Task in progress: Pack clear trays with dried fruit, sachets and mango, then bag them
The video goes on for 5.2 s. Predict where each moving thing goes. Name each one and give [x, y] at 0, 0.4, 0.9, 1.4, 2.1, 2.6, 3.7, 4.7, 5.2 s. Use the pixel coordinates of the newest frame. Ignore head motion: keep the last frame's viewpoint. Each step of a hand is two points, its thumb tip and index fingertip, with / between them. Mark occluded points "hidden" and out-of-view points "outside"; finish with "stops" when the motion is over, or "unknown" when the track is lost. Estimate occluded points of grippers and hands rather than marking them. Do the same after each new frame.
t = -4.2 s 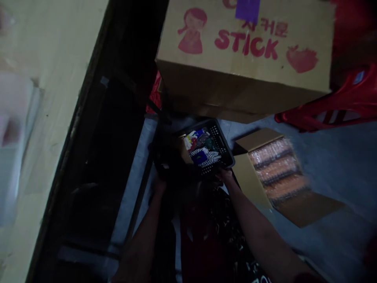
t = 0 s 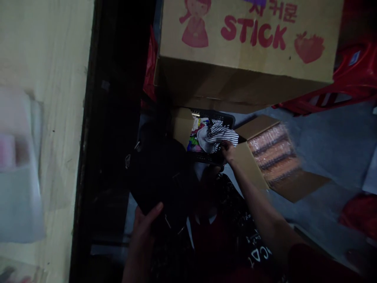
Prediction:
black shoulder bag: [160, 179] [228, 156] [319, 170] [223, 132] [212, 135] [210, 136] hidden hidden hidden
black-and-white striped cloth: [217, 136] [212, 136] [208, 135] stops
left hand: [162, 200]/[153, 192] [219, 190]/[209, 179] [352, 230]/[317, 204] [221, 149]/[220, 140] [210, 145]/[209, 139] [213, 151]/[210, 148] unknown

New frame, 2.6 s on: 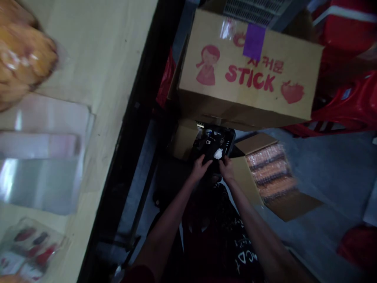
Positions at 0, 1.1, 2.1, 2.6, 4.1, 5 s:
black shoulder bag: [211, 148] hidden hidden hidden hidden outside

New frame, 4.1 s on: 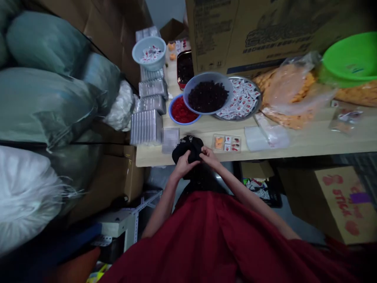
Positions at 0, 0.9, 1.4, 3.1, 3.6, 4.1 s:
left hand: [198, 162]/[193, 158] [191, 145]/[193, 140] [192, 153]/[194, 149] [186, 153]/[187, 147] [195, 151]/[192, 150] unknown
right hand: [201, 156]/[203, 154] [196, 147]/[197, 147] [198, 149]/[200, 150] [187, 144]/[188, 145] unknown

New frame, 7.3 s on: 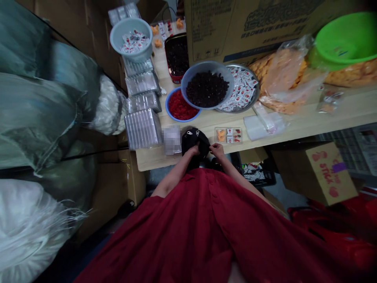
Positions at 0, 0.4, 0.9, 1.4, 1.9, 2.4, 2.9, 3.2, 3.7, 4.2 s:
right hand: [208, 143]/[209, 146] [201, 149]/[202, 149] [205, 155]/[205, 156] [198, 158]/[199, 158] [197, 162]/[199, 159] [199, 162]/[199, 158] [195, 155]/[197, 154] [197, 151]/[199, 152] [203, 148]/[204, 149] [201, 150]/[202, 151]

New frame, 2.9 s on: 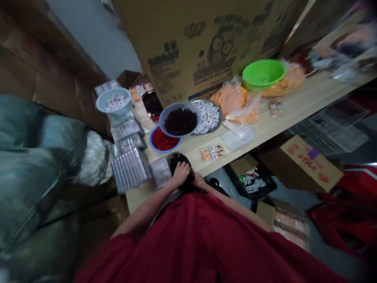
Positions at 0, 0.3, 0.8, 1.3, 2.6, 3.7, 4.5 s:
black shoulder bag: [181, 168] [181, 171] [182, 170] [183, 168] [182, 169] [122, 239] [155, 231]
left hand: [188, 170]/[190, 172] [187, 164]/[188, 163] [187, 173]/[185, 174] [193, 175]/[189, 176] [192, 177]/[180, 173] [120, 270]/[95, 270] [147, 258]/[147, 247]
right hand: [188, 180]/[190, 179] [189, 176]/[191, 177] [194, 171]/[195, 172] [192, 174]/[194, 175] [189, 175]/[191, 173] unknown

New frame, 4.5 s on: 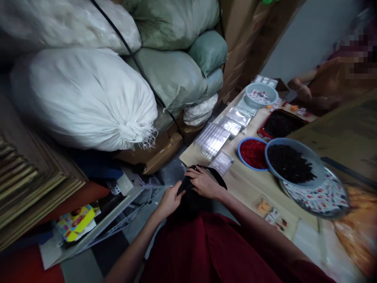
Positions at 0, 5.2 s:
left hand: [184, 190]/[186, 185] [213, 203]/[214, 200]
right hand: [191, 185]/[189, 186] outside

